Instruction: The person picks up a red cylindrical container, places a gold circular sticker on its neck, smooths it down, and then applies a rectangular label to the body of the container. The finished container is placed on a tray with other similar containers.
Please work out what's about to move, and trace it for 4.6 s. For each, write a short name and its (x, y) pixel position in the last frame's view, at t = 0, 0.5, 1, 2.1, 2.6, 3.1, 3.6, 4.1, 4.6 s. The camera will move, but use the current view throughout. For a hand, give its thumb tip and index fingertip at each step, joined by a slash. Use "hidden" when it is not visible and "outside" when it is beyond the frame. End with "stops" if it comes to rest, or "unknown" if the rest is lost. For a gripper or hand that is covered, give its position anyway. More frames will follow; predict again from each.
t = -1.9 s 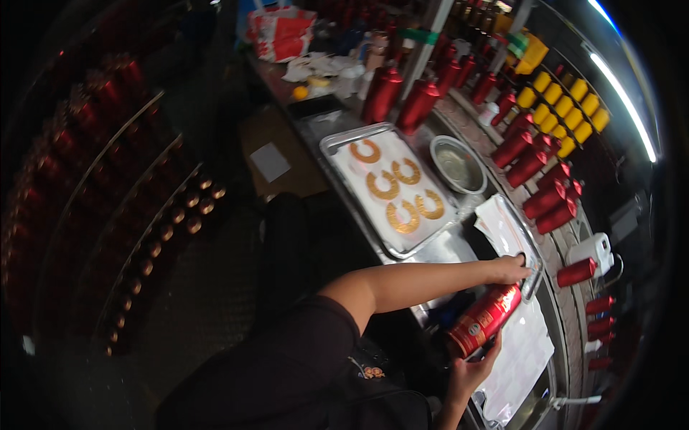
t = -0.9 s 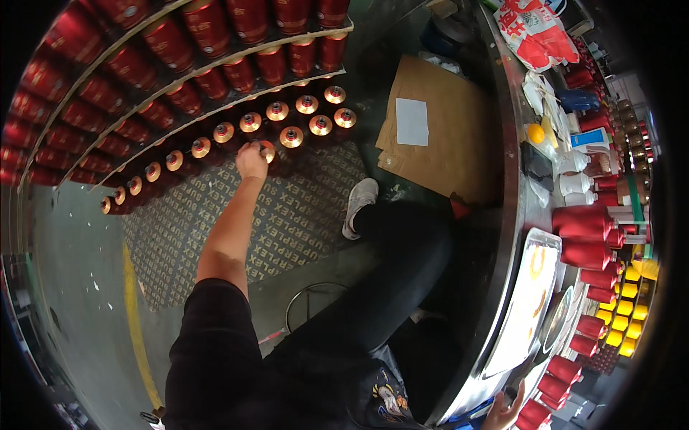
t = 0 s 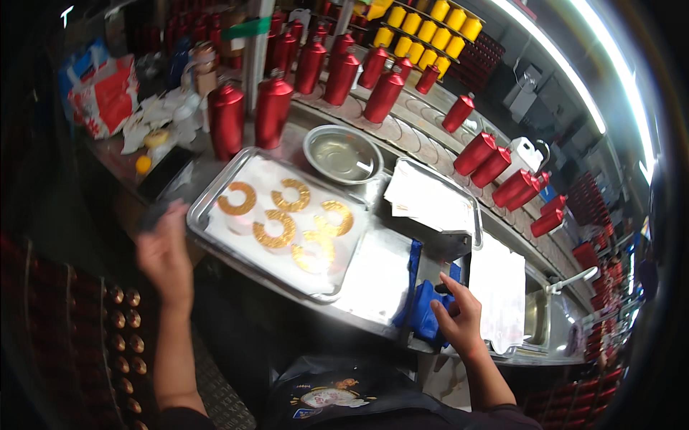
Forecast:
red metallic bottle: (384, 97) (408, 106) (413, 137) (196, 158) (209, 156) stops
red metallic bottle: (272, 111) (272, 111) (272, 111) (272, 111) (266, 114) (279, 113) (344, 215) (429, 257) (440, 261)
left hand: (172, 229)/(175, 219) (430, 99)/(411, 74) (412, 98)/(409, 107) (207, 125)/(168, 131) (293, 108)/(263, 85) (300, 77)/(276, 77) (342, 162)/(345, 171) (448, 263)/(434, 229) (343, 220)/(328, 201)
right hand: (434, 306)/(443, 276) (467, 316)/(476, 299) (456, 310)/(462, 294) (445, 307)/(447, 291) (449, 307)/(450, 291) (452, 308)/(455, 291) (450, 315)/(454, 295) (440, 295)/(451, 262) (429, 296)/(439, 261)

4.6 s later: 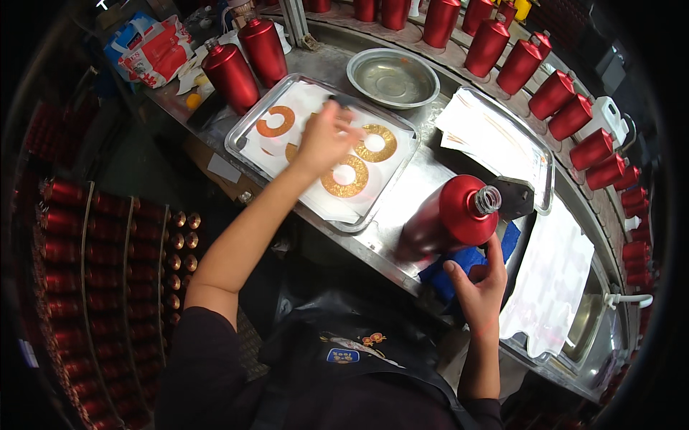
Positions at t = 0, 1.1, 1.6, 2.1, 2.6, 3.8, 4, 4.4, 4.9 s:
gold C-shaped sticker: (332, 111) (332, 111) (332, 111) (332, 111) (332, 111) (332, 111) (332, 111) (332, 111) (314, 91)
small blue scraper card: hidden hidden hidden hidden (349, 169) (343, 155) hidden hidden hidden
left hand: (366, 139)/(353, 117) (311, 140)/(307, 130) (318, 135)/(316, 124) (317, 150)/(314, 148) (325, 163)/(322, 162) (318, 121)/(309, 122) (325, 110)/(306, 94) (316, 107)/(299, 92) (298, 87)/(300, 84)
right hand: (449, 265)/(479, 224) (476, 272)/(484, 255) (481, 281)/(487, 264) (371, 239)/(361, 203) (339, 139)/(334, 129) (337, 123)/(331, 102) (330, 190)/(308, 152) (451, 285)/(451, 244) (445, 279)/(447, 244)

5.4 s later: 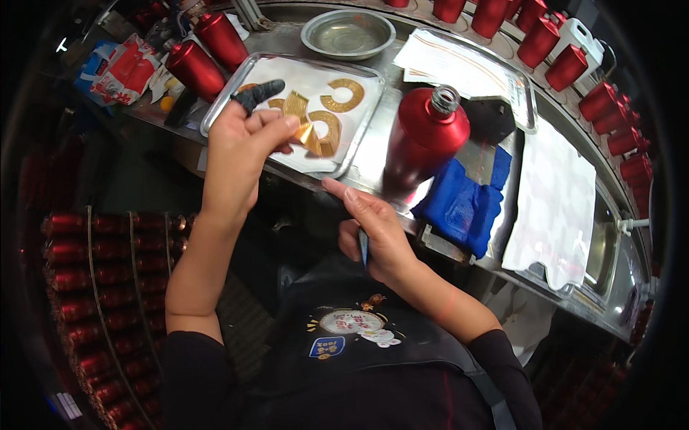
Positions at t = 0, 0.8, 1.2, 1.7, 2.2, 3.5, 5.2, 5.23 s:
gold C-shaped sticker: (299, 120) (446, 164) (451, 146) (448, 160) (443, 158) (445, 158) (457, 144) (457, 144)
small blue scraper card: (364, 247) (469, 236) (482, 183) (464, 204) (459, 202) (461, 205) hidden hidden
left hand: (292, 117)/(280, 98) (410, 143)/(397, 119) (408, 135)/(389, 106) (422, 147)/(414, 113) (420, 141)/(415, 112) (413, 125)/(418, 110) (443, 143)/(426, 114) (445, 146)/(426, 115)
right hand: (345, 192)/(325, 186) (476, 173)/(490, 141) (480, 132)/(484, 88) (460, 147)/(480, 106) (455, 148)/(479, 107) (459, 147)/(482, 105) (456, 146)/(482, 94) (455, 147)/(483, 93)

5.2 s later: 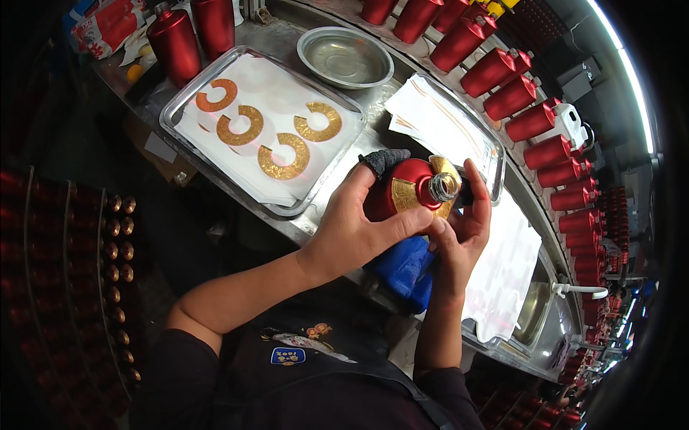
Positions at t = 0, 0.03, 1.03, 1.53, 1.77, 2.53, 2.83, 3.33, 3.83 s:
red metallic bottle: (407, 193) (406, 194) (409, 195) (392, 190) (401, 206) (396, 203) (402, 207) (405, 207) (408, 217)
gold C-shaped sticker: (428, 204) (428, 204) (421, 211) (405, 199) (395, 197) (395, 212) (403, 219) (406, 219) (408, 229)
small blue scraper card: hidden hidden (424, 261) (427, 243) (427, 248) (426, 263) (428, 269) (419, 270) (431, 265)
left hand: (424, 210)/(410, 171) (424, 212)/(410, 171) (397, 242)/(391, 200) (398, 250)/(402, 226) (384, 238)/(374, 170) (390, 246)/(409, 164) (404, 218)/(415, 160) (417, 217)/(416, 171) (410, 231)/(432, 169)
right hand: (433, 213)/(468, 163) (432, 214)/(469, 163) (423, 211)/(459, 159) (443, 182)/(448, 147) (424, 189)/(441, 148) (434, 207)/(461, 159) (430, 216)/(462, 163) (424, 215)/(458, 163) (444, 216)/(458, 181)

